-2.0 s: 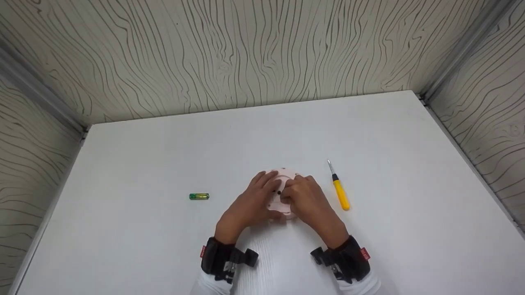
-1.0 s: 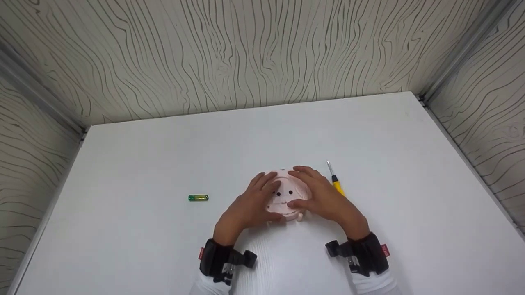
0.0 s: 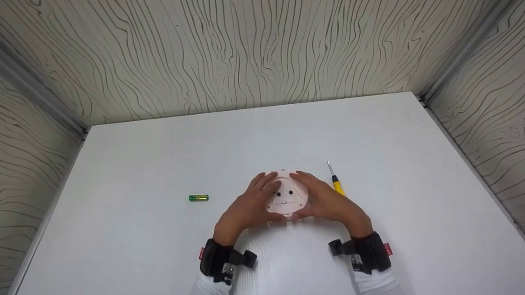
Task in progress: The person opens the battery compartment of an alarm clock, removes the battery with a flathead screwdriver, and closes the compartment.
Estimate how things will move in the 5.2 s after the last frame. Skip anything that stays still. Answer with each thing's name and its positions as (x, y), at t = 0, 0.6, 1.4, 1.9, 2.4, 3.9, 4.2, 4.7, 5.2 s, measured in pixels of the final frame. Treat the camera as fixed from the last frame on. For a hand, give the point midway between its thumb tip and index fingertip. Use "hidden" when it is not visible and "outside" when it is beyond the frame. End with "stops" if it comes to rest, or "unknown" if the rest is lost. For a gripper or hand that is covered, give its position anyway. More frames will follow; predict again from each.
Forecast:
pink round alarm clock: (285, 194) (285, 194) (286, 189) (286, 185) (286, 183) (287, 181) stops
left hand: (289, 206) (290, 206) (291, 200) (290, 196) (293, 192) (290, 190) (292, 190) (288, 187) (285, 186)
right hand: (297, 202) (296, 203) (296, 197) (298, 195) (297, 194) (290, 195) (289, 194) (301, 186) (305, 187)

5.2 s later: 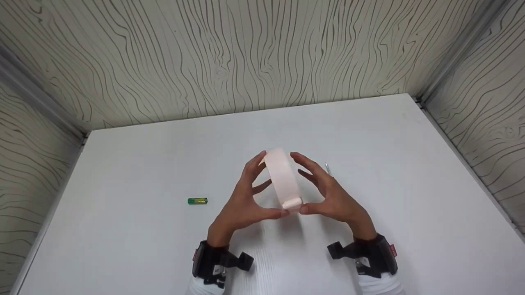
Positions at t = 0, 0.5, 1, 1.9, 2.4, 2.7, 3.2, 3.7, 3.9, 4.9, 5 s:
pink round alarm clock: (283, 180) (280, 181) (282, 181) (291, 174) (291, 175) (290, 177) (292, 178) (289, 179) (289, 180) (285, 188) (285, 189)
left hand: (283, 188) (279, 188) (279, 188) (279, 186) (281, 187) (283, 187) (285, 188) (284, 190) (283, 192) (280, 200) (279, 200)
right hand: (303, 189) (303, 192) (302, 191) (309, 185) (306, 187) (304, 190) (304, 190) (300, 194) (298, 194) (294, 201) (293, 201)

